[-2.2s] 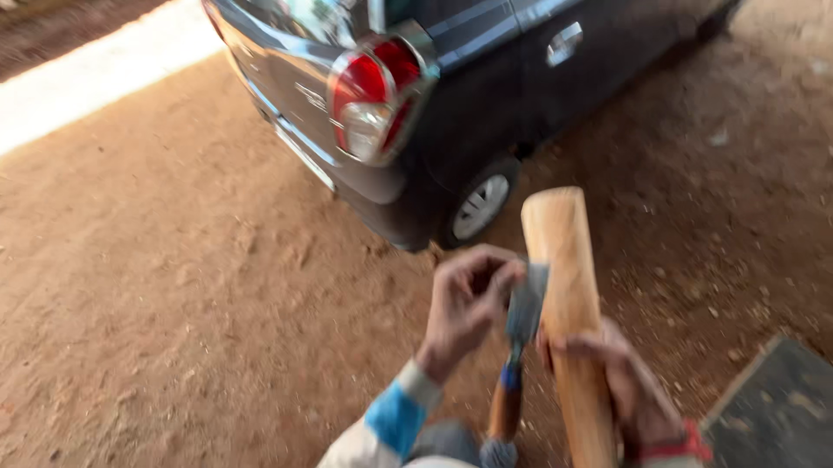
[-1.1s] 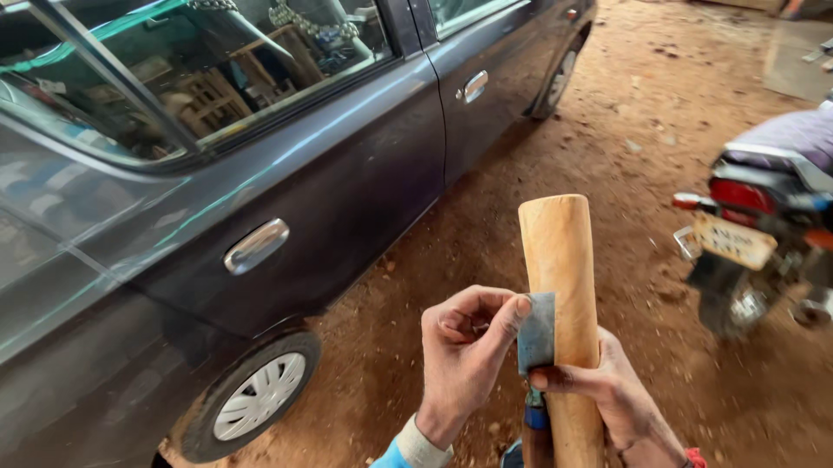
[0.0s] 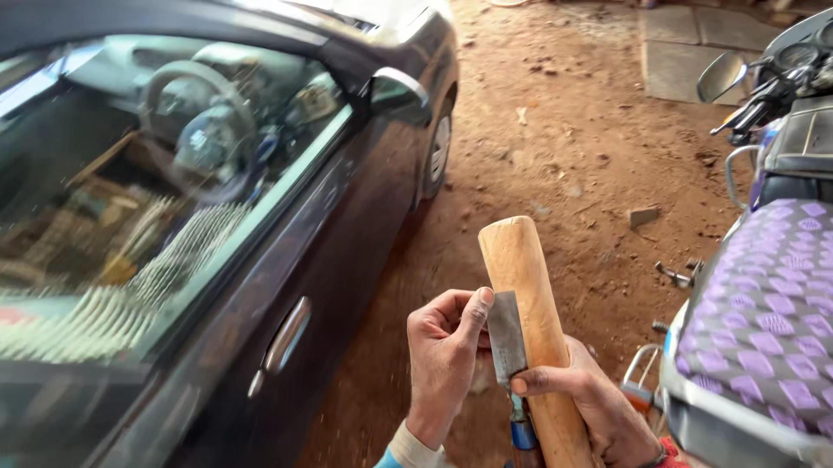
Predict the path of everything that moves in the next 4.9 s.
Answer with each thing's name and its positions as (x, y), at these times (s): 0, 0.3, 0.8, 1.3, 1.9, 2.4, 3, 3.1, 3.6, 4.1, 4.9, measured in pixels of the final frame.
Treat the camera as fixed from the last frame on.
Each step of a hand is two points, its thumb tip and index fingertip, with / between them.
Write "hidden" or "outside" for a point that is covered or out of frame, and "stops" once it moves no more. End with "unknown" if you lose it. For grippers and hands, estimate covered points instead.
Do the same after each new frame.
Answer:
thick wooden club mallet: (543, 348) (551, 195) (588, 47) outside outside outside outside outside outside outside outside
wide chisel with blue collar: (515, 396) (532, 220) (581, 52) outside outside outside outside outside outside outside outside
left hand: (484, 291)/(495, 306) (521, 158)/(526, 160) (574, 1)/(589, 11) outside outside outside outside outside outside outside outside
right hand: (523, 381)/(501, 353) (539, 203)/(521, 202) (585, 50)/(566, 55) outside outside outside outside outside outside outside outside

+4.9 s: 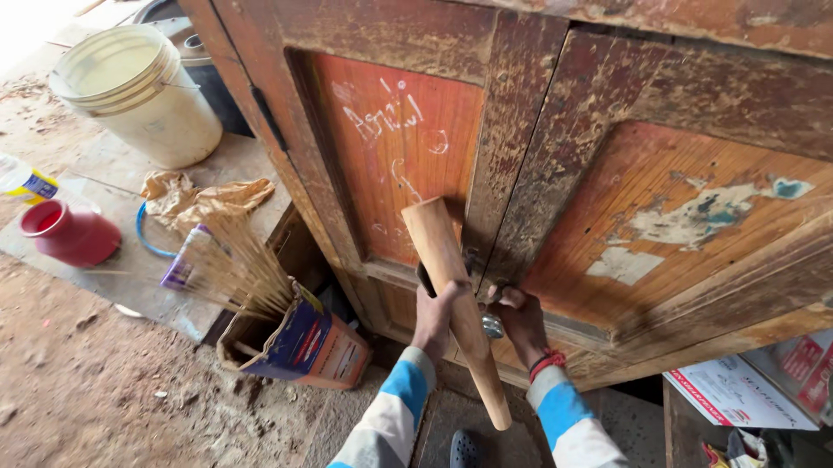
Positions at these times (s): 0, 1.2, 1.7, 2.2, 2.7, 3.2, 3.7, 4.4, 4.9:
thick wooden club mallet: (458, 302) hidden (377, 278) (401, 285) (431, 295) outside outside hidden outside
wide chisel with blue collar: (428, 286) hidden hidden hidden hidden outside outside outside outside
narrow chisel with tan handle: hidden (645, 157) (645, 157) (609, 195) (563, 245) (511, 422) outside outside outside
wooden cabinet door with chalk writing: (394, 195) hidden (243, 205) (243, 205) (243, 205) (243, 205) (243, 205) (243, 205) hidden
wooden cabinet door with metal knob: (638, 254) (807, 383) (831, 397) stops
right hand: (491, 307)/(492, 301) (474, 338)/(470, 323) (546, 313)/(542, 300) (611, 167)/(628, 169) (568, 263)/(544, 253) (497, 444)/(518, 411) outside outside outside

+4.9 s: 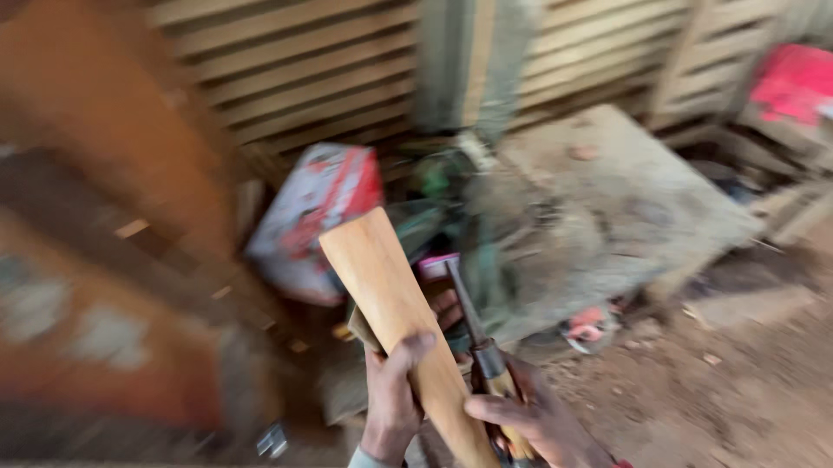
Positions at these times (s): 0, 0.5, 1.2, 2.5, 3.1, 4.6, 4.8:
thick wooden club mallet: (414, 344) (737, 217) outside outside (811, 132) stops
wide chisel with blue collar: (371, 341) (688, 211) outside outside outside outside outside
narrow chisel with tan handle: (489, 361) (817, 227) outside outside outside outside outside
left hand: (428, 338)/(422, 294) (711, 186)/(726, 219) outside outside outside outside outside
right hand: (478, 402)/(463, 371) (778, 257)/(755, 220) outside outside outside outside outside

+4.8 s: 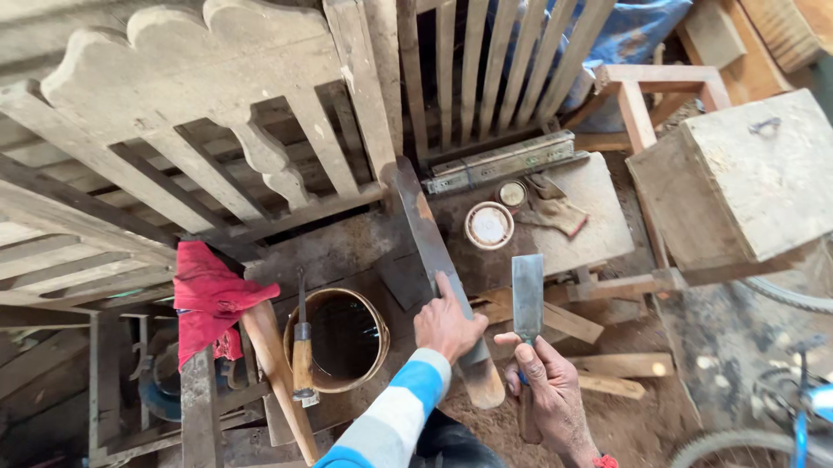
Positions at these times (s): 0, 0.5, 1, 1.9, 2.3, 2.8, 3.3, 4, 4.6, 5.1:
wide chisel with blue collar: (527, 344) (497, 326) (481, 359) (485, 344) (484, 342) (498, 319) (531, 325) (544, 343) (542, 347) (548, 310)
gray sharpening stone: (459, 322) (347, 332) hidden hidden (346, 329) (352, 328) (432, 312) (450, 312) (445, 286) (444, 286)
left hand: (482, 316)/(433, 269) (353, 326)/(352, 328) (376, 332)/(352, 331) (360, 339)/(339, 331) (367, 338)/(338, 331) (353, 322)/(343, 322) (455, 319)/(423, 302) (474, 309)/(427, 285) (486, 311)/(449, 265) (487, 306)/(449, 260)
right hand: (522, 350)/(499, 339) (496, 330)/(475, 327) (485, 363)/(468, 350) (479, 358)/(482, 336) (479, 352)/(482, 337) (490, 332)/(488, 319) (529, 331)/(521, 322) (559, 344)/(529, 342) (531, 346)/(512, 341) (560, 324)/(543, 320)

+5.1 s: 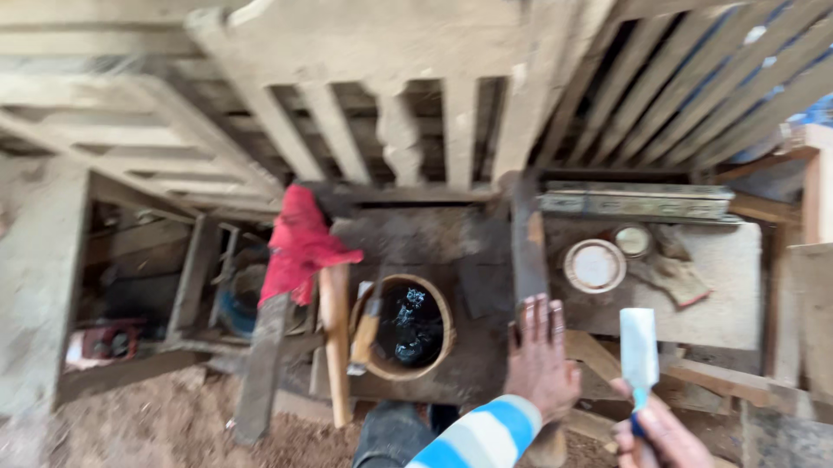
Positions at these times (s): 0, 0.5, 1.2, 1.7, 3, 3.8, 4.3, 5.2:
wide chisel with blue collar: (640, 393) (554, 454) (556, 457) (558, 424) (553, 389) outside outside (540, 399)
gray sharpening stone: (536, 325) (545, 361) stops
left hand: (579, 367)/(553, 302) (515, 441)/(548, 391) (541, 450)/(550, 402) (542, 418)/(550, 377) (538, 379)/(550, 350) outside/(553, 433) outside/(552, 443) (516, 392)/(536, 362)
right hand: (652, 416)/(627, 400) outside/(553, 456) outside (578, 467)/(560, 436) (578, 435)/(559, 405) outside outside (560, 445)/(547, 417)

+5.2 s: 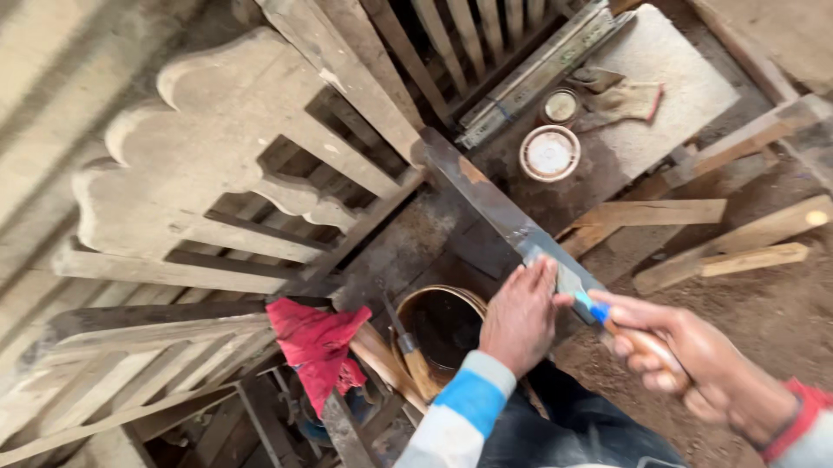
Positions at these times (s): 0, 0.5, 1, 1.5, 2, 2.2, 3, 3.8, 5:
wide chisel with blue collar: (583, 300) (578, 302) (580, 304) (582, 297) (588, 297) (649, 381) (568, 291) (628, 357) (563, 296)
left hand: (558, 313)/(553, 275) (564, 305)/(548, 271) (563, 315)/(551, 274) (560, 306)/(554, 270) (561, 303)/(558, 260) (606, 362)/(592, 318) (536, 309)/(540, 271) (592, 344)/(575, 299) (547, 306)/(539, 270)
right hand: (631, 322)/(604, 308) (624, 328)/(599, 311) (625, 326)/(592, 307) (628, 319)/(601, 305) (624, 311)/(592, 297) (651, 358)/(616, 340) (608, 311)/(582, 302) (641, 340)/(606, 326) (604, 315)/(578, 303)

